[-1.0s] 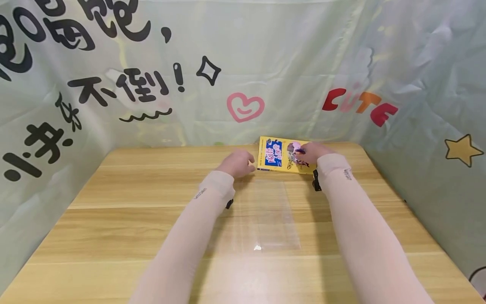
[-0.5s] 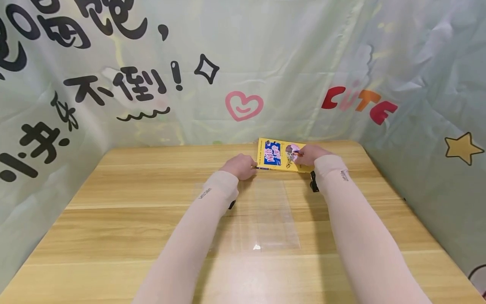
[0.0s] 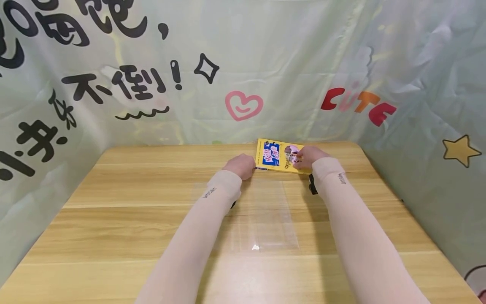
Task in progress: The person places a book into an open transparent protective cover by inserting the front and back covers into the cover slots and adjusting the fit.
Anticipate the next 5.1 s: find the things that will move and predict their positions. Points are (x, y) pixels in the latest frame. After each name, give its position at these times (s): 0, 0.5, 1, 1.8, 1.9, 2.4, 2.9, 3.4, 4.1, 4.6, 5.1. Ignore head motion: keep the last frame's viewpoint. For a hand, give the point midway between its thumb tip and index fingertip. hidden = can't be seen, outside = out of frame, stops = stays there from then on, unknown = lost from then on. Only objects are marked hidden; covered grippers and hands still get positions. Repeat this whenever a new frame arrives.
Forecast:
yellow paperback book: (284, 156) (283, 157) (282, 156) (278, 159) (278, 159) (277, 160) (278, 161) (278, 161) (280, 160) (281, 155) (288, 147)
left hand: (256, 171) (255, 170) (254, 168) (250, 165) (250, 164) (249, 164) (252, 164) (252, 164) (264, 155) (265, 145) (274, 135)
right hand: (300, 162) (300, 161) (300, 162) (295, 167) (294, 166) (295, 167) (301, 167) (301, 167) (301, 167) (300, 162) (305, 146)

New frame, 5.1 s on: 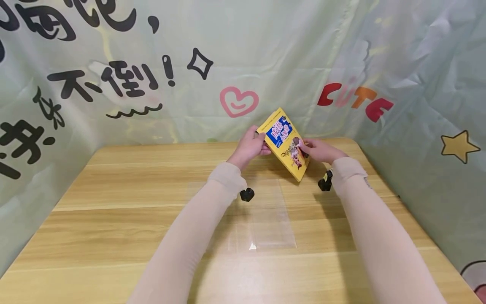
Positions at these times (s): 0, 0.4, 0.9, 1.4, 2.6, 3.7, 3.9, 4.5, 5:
yellow paperback book: (285, 144) (287, 141) (283, 141) (279, 143) (273, 154) (272, 166) (271, 170) (271, 183) (271, 192)
left hand: (270, 132) (273, 127) (268, 126) (262, 124) (251, 130) (251, 136) (251, 139) (249, 156) (248, 168)
right hand: (302, 144) (303, 138) (302, 138) (298, 141) (298, 159) (295, 172) (297, 177) (300, 194) (300, 202)

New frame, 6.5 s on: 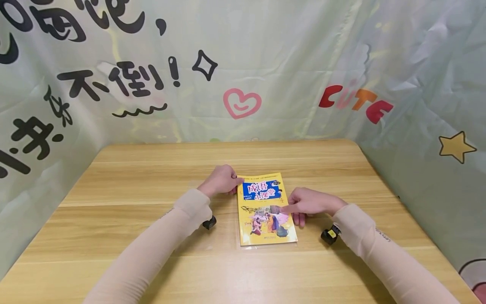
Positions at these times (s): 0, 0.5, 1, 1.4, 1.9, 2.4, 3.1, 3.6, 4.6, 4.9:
yellow paperback book: (266, 208) (264, 209) (263, 209) (262, 211) (263, 208) (268, 198) stops
transparent plastic book cover: (233, 214) (233, 214) (233, 214) (233, 214) (232, 213) (238, 201) stops
left hand: (244, 186) (243, 186) (242, 188) (243, 194) (244, 196) (248, 188) (246, 187) (229, 185) (219, 209) (218, 208)
right hand: (292, 216) (292, 217) (290, 219) (290, 221) (290, 219) (294, 206) (295, 204) (293, 197) stops

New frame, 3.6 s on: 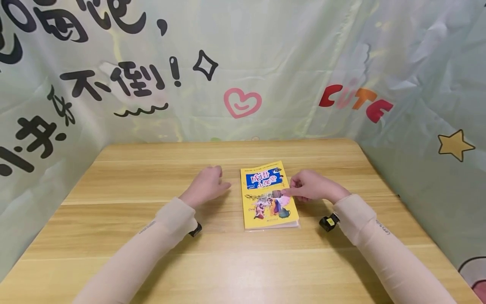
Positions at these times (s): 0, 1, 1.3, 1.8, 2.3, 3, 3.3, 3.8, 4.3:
left hand: (229, 184) (220, 207) (219, 206) (221, 208) (222, 209) (224, 200) (227, 197) (228, 195) (226, 191)
right hand: (293, 195) (292, 194) (293, 194) (292, 192) (290, 185) (279, 175) (274, 168) (256, 174) (244, 182)

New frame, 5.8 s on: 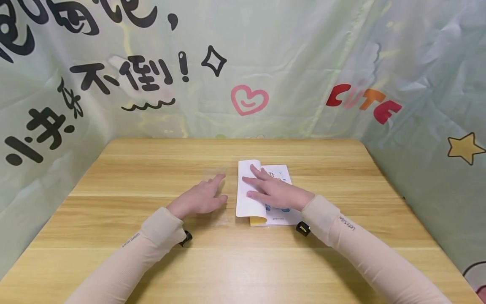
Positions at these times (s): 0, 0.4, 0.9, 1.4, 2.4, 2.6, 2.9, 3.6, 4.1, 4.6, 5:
yellow paperback book: (266, 193) (264, 193) (263, 193) (262, 194) (260, 193) (258, 193) (257, 193) (255, 193) stops
transparent plastic book cover: (232, 197) (230, 196) (228, 195) (226, 194) (218, 196) (217, 196) (214, 196) (211, 198) stops
right hand: (249, 187) (248, 186) (245, 189) (242, 190) (236, 190) (233, 189) (234, 183) (251, 191) stops

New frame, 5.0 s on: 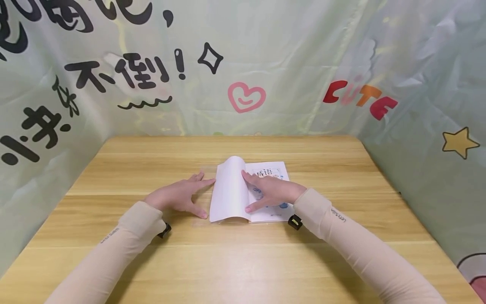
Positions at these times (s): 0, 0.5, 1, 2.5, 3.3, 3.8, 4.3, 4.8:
yellow paperback book: (251, 191) (250, 191) (249, 190) (246, 191) (242, 191) (239, 192) stops
transparent plastic book cover: (207, 196) (205, 196) hidden (200, 199) (197, 199) (195, 201) hidden hidden
right hand: (248, 191) (247, 191) (245, 192) (241, 195) (237, 195) (233, 195) stops

